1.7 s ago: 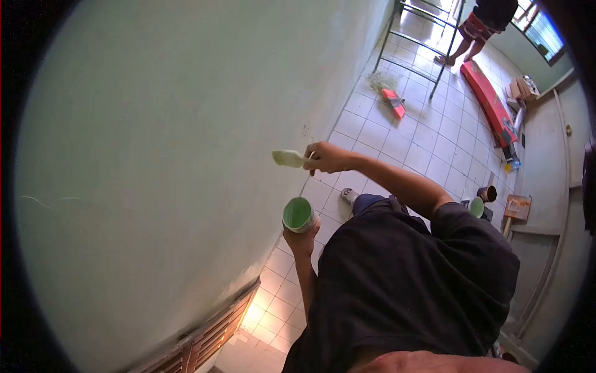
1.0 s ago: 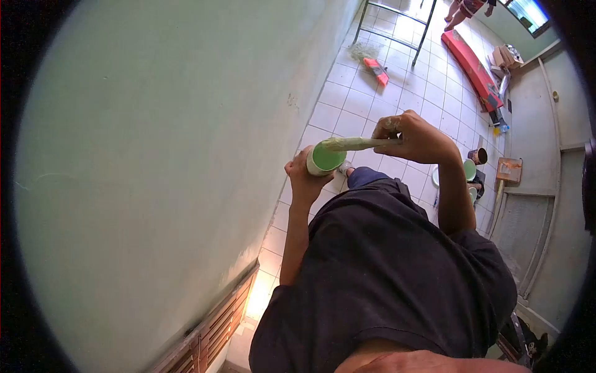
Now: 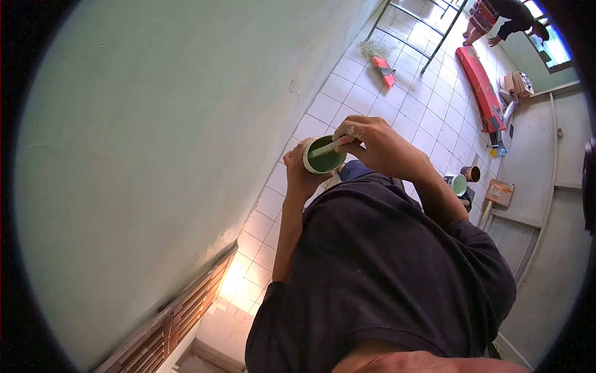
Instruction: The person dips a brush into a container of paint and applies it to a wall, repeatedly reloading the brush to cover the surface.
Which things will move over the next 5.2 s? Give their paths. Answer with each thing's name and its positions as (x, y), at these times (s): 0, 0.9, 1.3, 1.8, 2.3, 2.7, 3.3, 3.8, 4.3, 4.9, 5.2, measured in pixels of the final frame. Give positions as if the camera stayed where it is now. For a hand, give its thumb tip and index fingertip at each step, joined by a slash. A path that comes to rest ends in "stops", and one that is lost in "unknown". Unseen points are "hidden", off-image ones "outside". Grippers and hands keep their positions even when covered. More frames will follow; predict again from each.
small white container of green paint: (323, 155) (331, 164) (330, 167) (328, 166) (321, 155) (318, 148) (311, 146) (316, 150) (319, 149) (322, 148) (319, 169)
paint-covered brush: (332, 146) (336, 165) (336, 169) (331, 171) (333, 152) (327, 148) (320, 145) (325, 135) (323, 125) (325, 116) (325, 136)
left hand: (333, 172)/(317, 140) (342, 183)/(329, 149) (341, 186)/(328, 154) (340, 184)/(325, 153) (336, 176)/(317, 147) (333, 173)/(314, 144) (327, 170)/(309, 143) (328, 169)/(311, 141) (332, 168)/(311, 141) (338, 159)/(310, 138) (339, 181)/(310, 161)
right hand: (342, 149)/(339, 142) (346, 170)/(347, 165) (343, 176)/(344, 172) (344, 176)/(344, 170) (350, 165)/(346, 157) (345, 166)/(342, 156) (337, 164)/(333, 151) (338, 140)/(337, 130) (333, 120)/(333, 109) (331, 85)/(327, 91) (346, 108)/(338, 109)

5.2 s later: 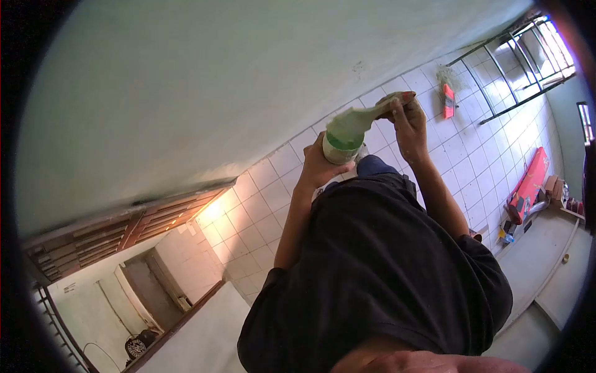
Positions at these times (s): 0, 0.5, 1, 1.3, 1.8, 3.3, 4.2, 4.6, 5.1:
small white container of green paint: (342, 145) (318, 176) (314, 174) (317, 166) (319, 149) (294, 131) (251, 156) (235, 163) (241, 156)
paint-covered brush: (362, 117) (339, 150) (320, 174) (312, 162) (317, 149) (329, 84) (328, 56) (269, 99) (283, 78)
left hand: (354, 166)/(337, 134) (330, 197)/(314, 161) (321, 197)/(307, 163) (326, 188)/(311, 155) (328, 170)/(312, 141) (309, 147)/(290, 127) (268, 164)/(255, 150) (254, 170)/(238, 156) (259, 161)/(247, 150)
right hand: (394, 102)/(386, 100) (379, 138)/(368, 134) (343, 165)/(340, 159) (323, 167)/(316, 159) (333, 157)/(327, 149) (338, 96)/(332, 94) (321, 62)/(319, 60) (274, 106)/(273, 105) (279, 88)/(277, 89)

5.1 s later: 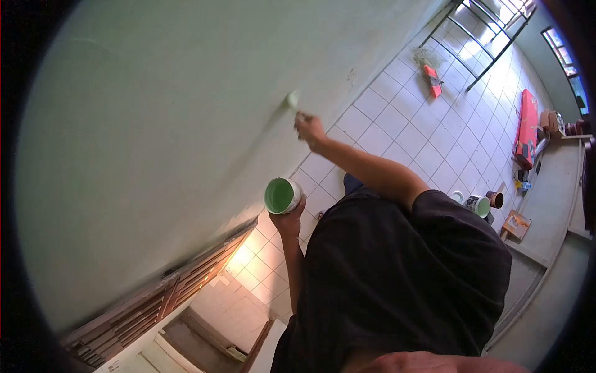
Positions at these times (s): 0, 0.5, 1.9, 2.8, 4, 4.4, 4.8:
small white container of green paint: (282, 196) (281, 202) (287, 192) (285, 190) (264, 245) stops
paint-covered brush: (295, 105) (301, 91) (297, 88) (297, 94) (256, 141) (274, 115) (271, 111)
left hand: (304, 196)/(286, 188) (302, 203)/(280, 193) (308, 196)/(291, 185) (306, 196)/(286, 182) (282, 248)/(264, 238) stops
right hand: (294, 116)/(292, 117) (296, 104)/(296, 99) (308, 91)/(305, 91) (308, 95)/(304, 97) (255, 151)/(259, 147) (283, 121)/(281, 118) (269, 119)/(273, 124)

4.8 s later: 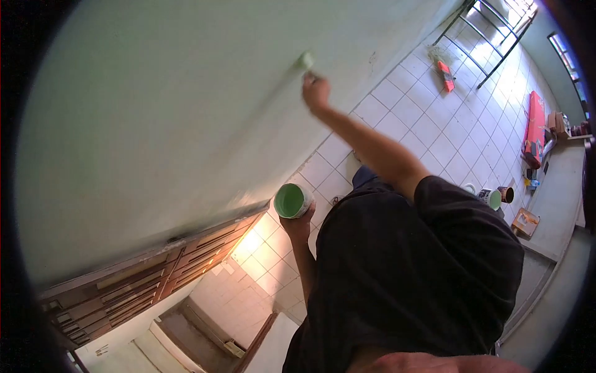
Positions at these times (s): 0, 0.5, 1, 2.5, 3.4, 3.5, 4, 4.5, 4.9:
small white container of green paint: (292, 200) (296, 194) (294, 201) (283, 215) (281, 224) (281, 222) (281, 224) (279, 219) (281, 228)
paint-covered brush: (307, 67) (305, 64) (299, 68) (308, 64) (245, 110) (216, 157) (307, 53) (215, 146) (294, 75)
left hand: (313, 204)/(292, 193) (318, 197)/(297, 185) (316, 204)/(293, 193) (305, 218)/(284, 209) (301, 226)/(282, 218) (300, 223)/(281, 216) (300, 225)/(281, 218) (301, 221)/(281, 212) (299, 229)/(281, 223)
right hand: (305, 73)/(307, 80) (316, 68)/(312, 67) (298, 76)/(299, 82) (306, 75)/(304, 81) (240, 119)/(244, 131) (219, 167)/(224, 174) (301, 62)/(298, 63) (230, 152)/(227, 151) (293, 85)/(291, 93)

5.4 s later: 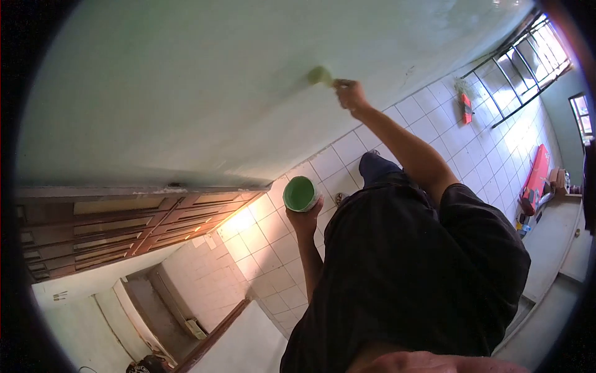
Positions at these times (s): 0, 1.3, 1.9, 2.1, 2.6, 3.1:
small white container of green paint: (301, 194) (297, 199) (294, 197) (296, 191) (308, 173) (320, 156)
paint-covered brush: (326, 79) (223, 123) (357, 35) (284, 62) (375, 20) (305, 82)
left hand: (322, 198)/(302, 188) (318, 202)/(298, 193) (315, 201)/(295, 191) (317, 196)/(298, 185) (327, 181)/(308, 167) (337, 167)/(319, 150)
right hand: (334, 85)/(330, 84) (227, 130)/(228, 132) (350, 43)/(347, 45) (277, 75)/(277, 85) (378, 27)/(372, 27) (320, 88)/(319, 95)

